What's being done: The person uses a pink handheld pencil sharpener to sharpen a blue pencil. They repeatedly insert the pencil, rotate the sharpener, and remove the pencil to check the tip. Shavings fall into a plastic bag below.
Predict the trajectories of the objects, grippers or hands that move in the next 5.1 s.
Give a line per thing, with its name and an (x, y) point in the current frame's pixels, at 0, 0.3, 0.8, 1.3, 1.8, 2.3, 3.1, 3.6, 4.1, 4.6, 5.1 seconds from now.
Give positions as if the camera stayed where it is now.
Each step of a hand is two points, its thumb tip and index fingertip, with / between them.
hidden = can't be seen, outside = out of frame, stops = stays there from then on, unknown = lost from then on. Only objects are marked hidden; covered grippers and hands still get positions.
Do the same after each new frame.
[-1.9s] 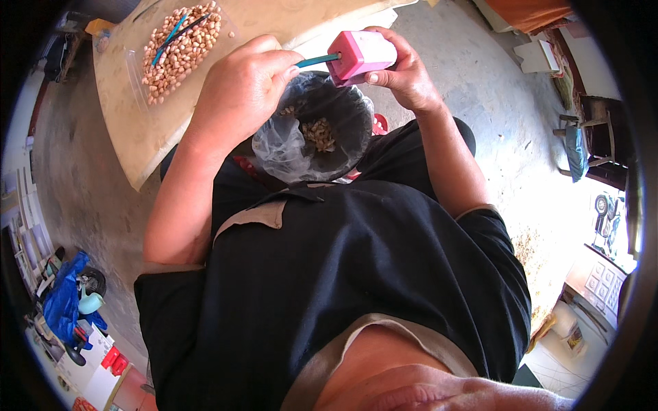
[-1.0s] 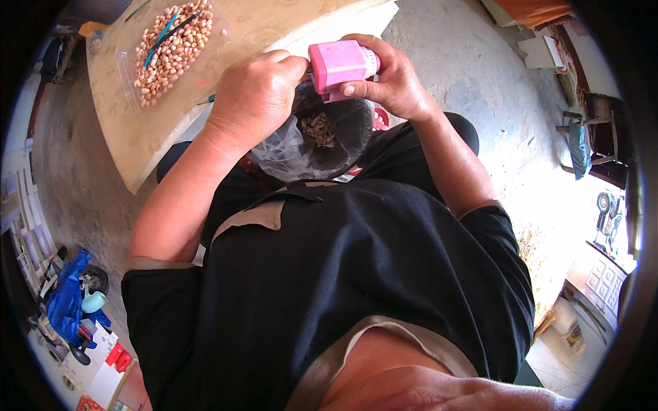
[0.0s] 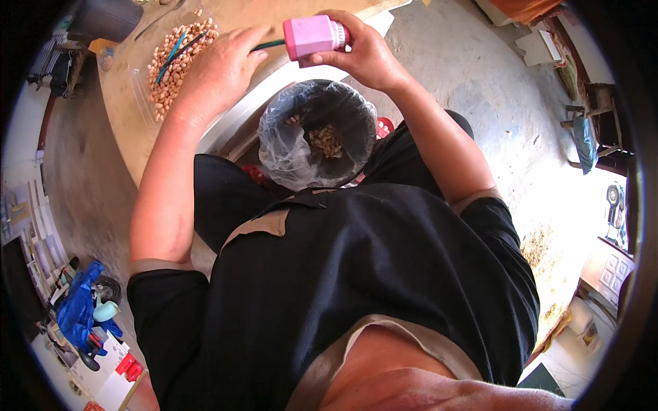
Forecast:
pink hand-crank pencil sharpener: (314, 38) (288, 22) (280, 29) (288, 31) (285, 32) (293, 26) (293, 28) (282, 32) (285, 31) (287, 30) (291, 29)
teal-blue pencil: (263, 46) (196, 51) (196, 48) (204, 48) (199, 55) (205, 48) (207, 48) (197, 56) (196, 57) (200, 53) (205, 48)
left hand: (265, 53)/(266, 30) (289, 35)/outside (282, 42)/(274, 8) (292, 49)/(286, 15) (293, 50)/(281, 15) (297, 45)/(286, 15) (299, 45)/(288, 13) (293, 49)/(280, 20) (288, 50)/(277, 20) (294, 48)/(282, 15) (296, 45)/(286, 14)
right hand: (312, 59)/(319, 20) (283, 45)/(290, 5) (313, 47)/(315, 41) (316, 12)/(318, 5) (313, 15)/(321, 9) (315, 12)/(322, 7) (319, 27)/(324, 21) (312, 44)/(315, 36) (305, 11)/(318, 7) (307, 10)/(320, 8) (312, 19)/(322, 17)

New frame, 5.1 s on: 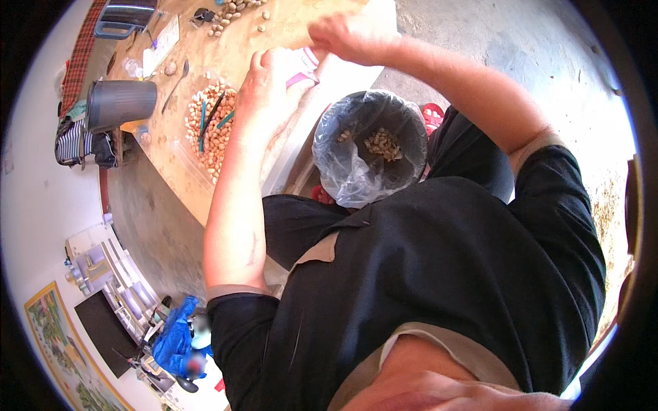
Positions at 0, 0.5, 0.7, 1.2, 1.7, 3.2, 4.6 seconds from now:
right hand: (312, 48)/(320, 42) (325, 65)/(333, 58) (305, 45)/(313, 39) (324, 49)/(329, 42) (320, 50)/(324, 45) (305, 43)/(319, 36) (319, 61)/(328, 57)

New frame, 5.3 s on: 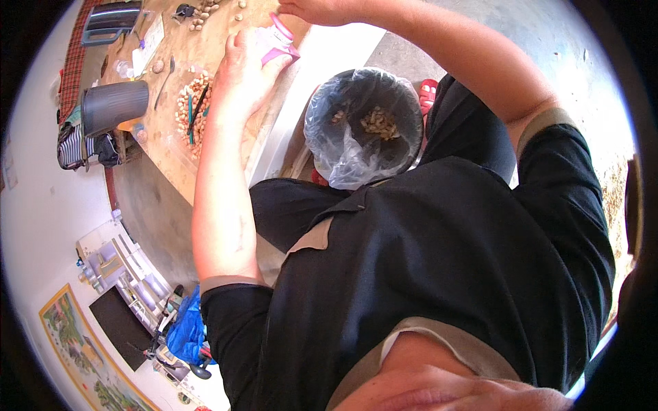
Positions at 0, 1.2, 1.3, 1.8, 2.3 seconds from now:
right hand: (282, 17)/(295, 15) (300, 46)/(317, 42) (277, 23)/(295, 21) (294, 45)/(312, 39) (311, 47)/(328, 41)

